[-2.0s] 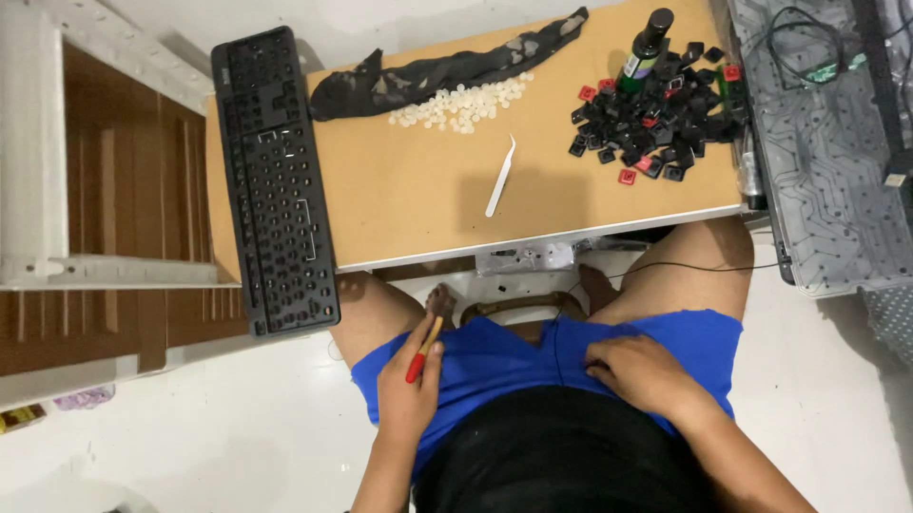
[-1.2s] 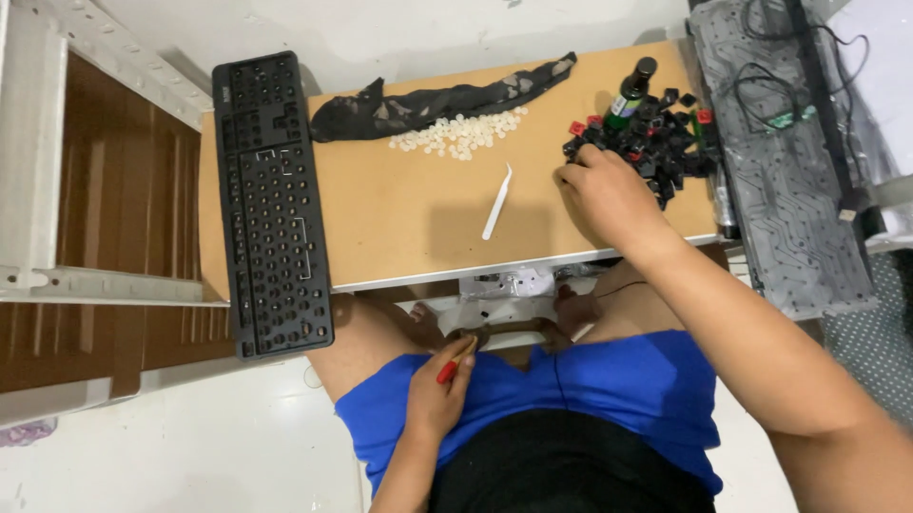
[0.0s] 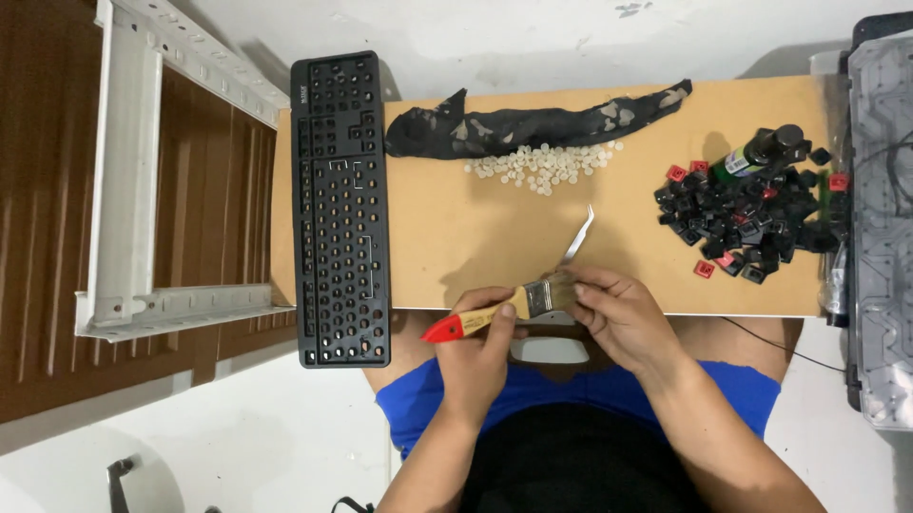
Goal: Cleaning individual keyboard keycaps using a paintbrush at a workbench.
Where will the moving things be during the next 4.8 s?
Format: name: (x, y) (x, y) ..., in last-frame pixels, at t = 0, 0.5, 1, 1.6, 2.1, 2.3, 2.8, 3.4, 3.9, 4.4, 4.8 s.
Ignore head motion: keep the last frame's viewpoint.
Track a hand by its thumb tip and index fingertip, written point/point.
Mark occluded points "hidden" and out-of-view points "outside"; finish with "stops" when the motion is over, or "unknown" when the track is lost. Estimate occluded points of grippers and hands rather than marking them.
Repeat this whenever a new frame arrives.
paintbrush with red-tipped wooden handle: (496, 311) (503, 306) (508, 299) (501, 297) (501, 290) (499, 291) (500, 292) (487, 296) (508, 318) (495, 297) (490, 290)
black keycap: (569, 291) (576, 286) (588, 284) (583, 277) (586, 289) (587, 288) (590, 286) (574, 291) (579, 293) (587, 292) (578, 291)
left hand: (512, 305)/(509, 295) (521, 299)/(519, 289) (518, 294)/(519, 284) (519, 292)/(518, 280) (502, 284)/(505, 279) (505, 281)/(505, 278) (502, 285)/(505, 278) (489, 289)/(490, 280) (524, 313)/(525, 303) (501, 291)/(506, 282) (493, 285)/(497, 276)
right hand: (574, 286)/(565, 268) (579, 279)/(573, 267) (589, 273)/(586, 259) (584, 275)/(580, 253) (583, 290)/(583, 270) (582, 293)/(586, 277) (578, 302)/(580, 271) (576, 302)/(572, 271) (588, 300)/(578, 280) (586, 304)/(590, 260) (580, 309)/(595, 252)

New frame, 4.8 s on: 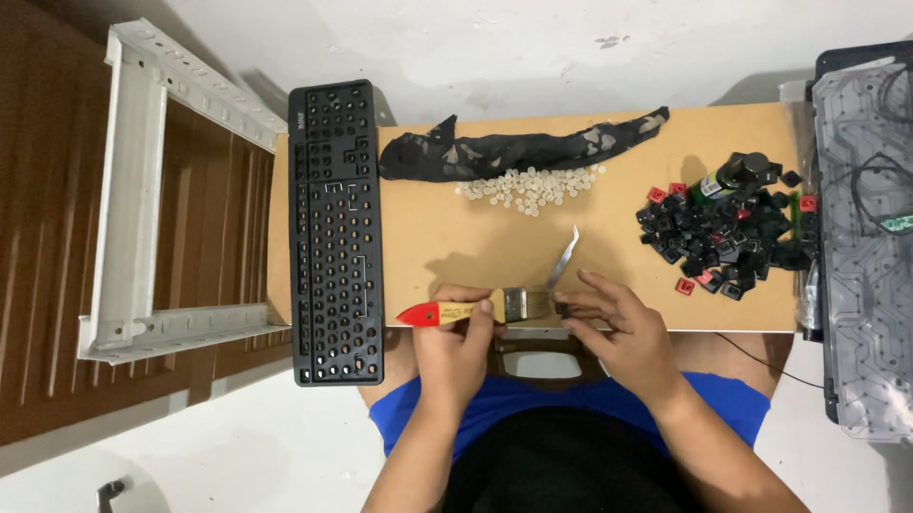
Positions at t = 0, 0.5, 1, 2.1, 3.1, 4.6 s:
paintbrush with red-tipped wooden handle: (478, 309) (489, 324) (500, 315) (496, 302) (504, 306) (516, 310)
black keycap: (562, 309) (573, 308) (578, 311) (570, 307) (581, 304) (582, 299)
left hand: (481, 304)/(484, 295) (502, 314)/(501, 303) (513, 313)/(516, 303) (504, 297)/(503, 292) (508, 299)/(511, 295) (522, 306)/(520, 300)
right hand: (565, 326)/(578, 271) (576, 311)/(574, 292) (576, 320)/(576, 289) (575, 323)/(579, 291) (578, 313)/(581, 286) (589, 302)/(578, 291)

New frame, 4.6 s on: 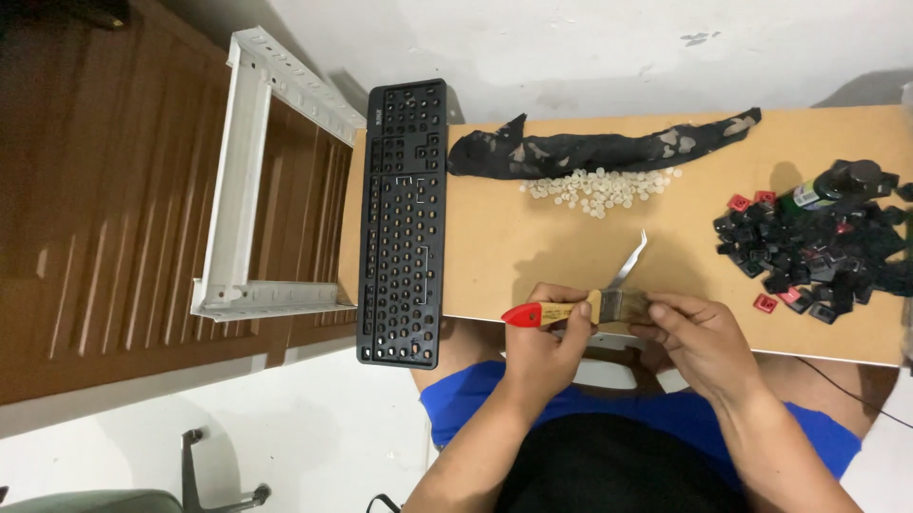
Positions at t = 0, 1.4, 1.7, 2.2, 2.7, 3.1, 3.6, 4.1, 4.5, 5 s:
paintbrush with red-tipped wooden handle: (578, 309) (606, 373) (620, 372) (564, 316) (558, 310) (536, 378) (509, 388) (537, 371) (526, 371) (533, 350)
black keycap: (648, 306) (660, 313) (648, 307) (657, 314) (642, 311) (524, 275) (432, 257) (429, 274) stops
black keycap: hidden hidden hidden hidden hidden hidden hidden hidden (724, 224) (661, 273)
left hand: (584, 306)/(582, 300) (629, 367)/(640, 352) (626, 373)/(636, 371) (569, 310)/(571, 306) (560, 304)/(561, 300) (539, 373)/(540, 370) (515, 384)/(519, 377) (544, 367)/(549, 363) (533, 367)/(537, 360) (540, 355)/(542, 333)
right hand: (656, 310)/(644, 297) (671, 316)/(647, 307) (665, 315)/(645, 300) (652, 318)/(655, 295) (635, 323)/(644, 298) (519, 284)/(517, 273) (439, 262)/(430, 249) (729, 229)/(726, 226) (743, 228)/(738, 224) (673, 273)/(653, 262)

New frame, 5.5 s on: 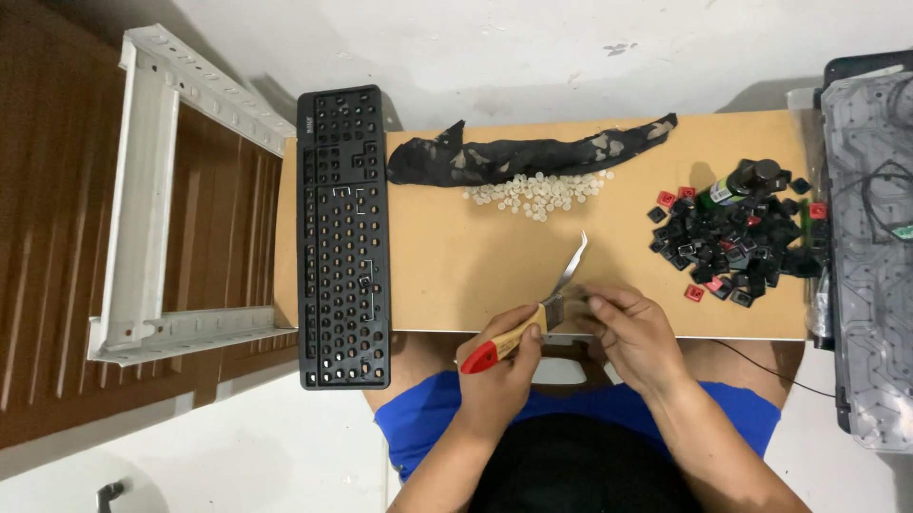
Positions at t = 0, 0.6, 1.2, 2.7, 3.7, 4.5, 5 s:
paintbrush with red-tipped wooden handle: (525, 331) (509, 333) (522, 335) (516, 337) (532, 335) (522, 342) (501, 329)
black keycap: (585, 301) (584, 301) (585, 308) (589, 315) (602, 317) (584, 317) (582, 306)
left hand: (533, 329)/(534, 310) (516, 332)/(516, 313) (531, 335)/(532, 317) (523, 336)/(528, 320) (540, 335)/(544, 318) (534, 343)/(536, 326) (509, 328)/(511, 309)
right hand: (594, 303)/(586, 290) (597, 301)/(591, 293) (592, 306)/(582, 295) (591, 312)/(579, 309) (598, 319)/(586, 297) (591, 311)/(577, 301) (593, 306)/(587, 298)

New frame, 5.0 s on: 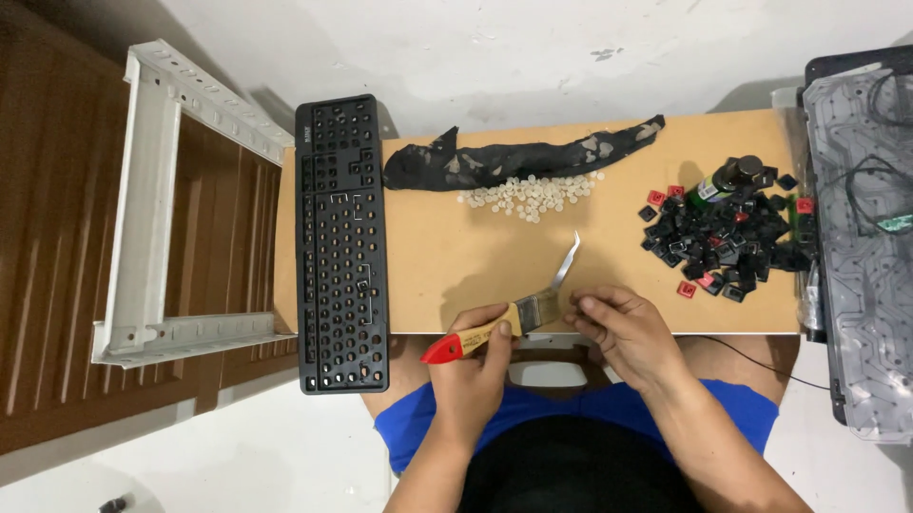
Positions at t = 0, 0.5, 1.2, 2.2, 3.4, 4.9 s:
paintbrush with red-tipped wooden handle: (494, 328) (511, 319) (426, 363) (381, 424) (461, 379) (506, 361)
black keycap: (372, 291) (372, 291) (372, 291) (356, 282) (420, 208) (420, 208)
black keycap: (576, 305) (574, 305) (493, 267) (404, 206) stops
black keycap: hidden hidden hidden hidden (711, 270) (610, 338)
left hand: (502, 326)/(504, 309) (521, 317)/(520, 301) (434, 361)/(433, 344) (388, 417)/(386, 397) (470, 375)/(472, 357) (515, 358)/(520, 341)
right hand: (587, 304)/(581, 297) (580, 308)/(574, 291) (494, 278)/(485, 259) (359, 291)/(359, 289) (707, 279)/(709, 263) (616, 342)/(614, 329)

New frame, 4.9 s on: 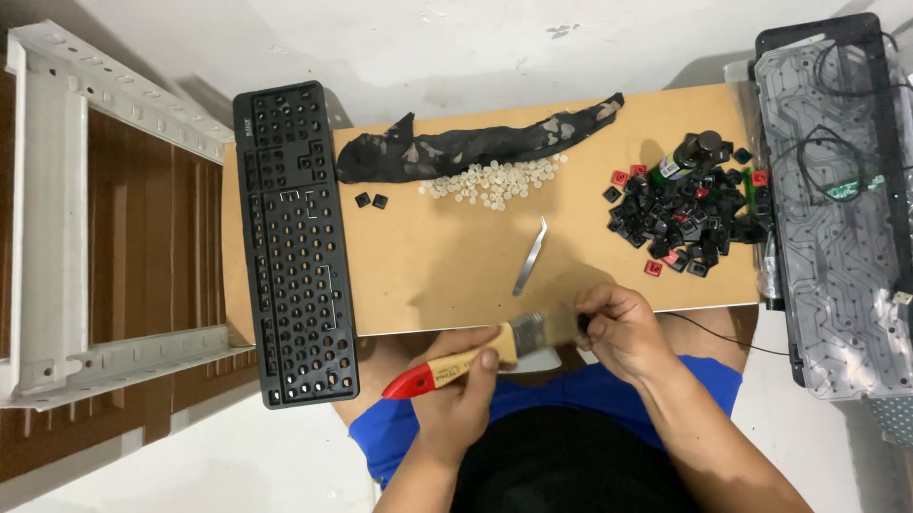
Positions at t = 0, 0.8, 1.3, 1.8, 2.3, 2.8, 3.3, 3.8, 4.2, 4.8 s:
paintbrush with red-tipped wooden handle: (481, 356) (464, 351) (473, 335) (452, 339) (458, 334) (388, 367) (380, 394) (421, 370) (430, 370) (425, 378)
black keycap: (583, 322) (558, 329) (557, 326) (548, 336) (548, 344) (483, 302) (389, 195) (397, 194) stops
left hand: (490, 353)/(494, 334) (467, 344)/(472, 331) (477, 333)/(481, 320) (458, 330)/(463, 320) (464, 326)/(468, 321) (393, 360)/(392, 349) (389, 388)/(386, 376) (429, 363)/(428, 353) (440, 361)/(439, 352) (434, 372)/(434, 360)
right hand: (590, 325)/(587, 312) (558, 339)/(555, 321) (554, 336)/(546, 313) (554, 338)/(541, 344) (540, 358)/(546, 344) (494, 310)/(473, 293) (420, 202)/(387, 171) (649, 261)/(650, 246) (661, 231)/(664, 207) (666, 232)/(667, 221)

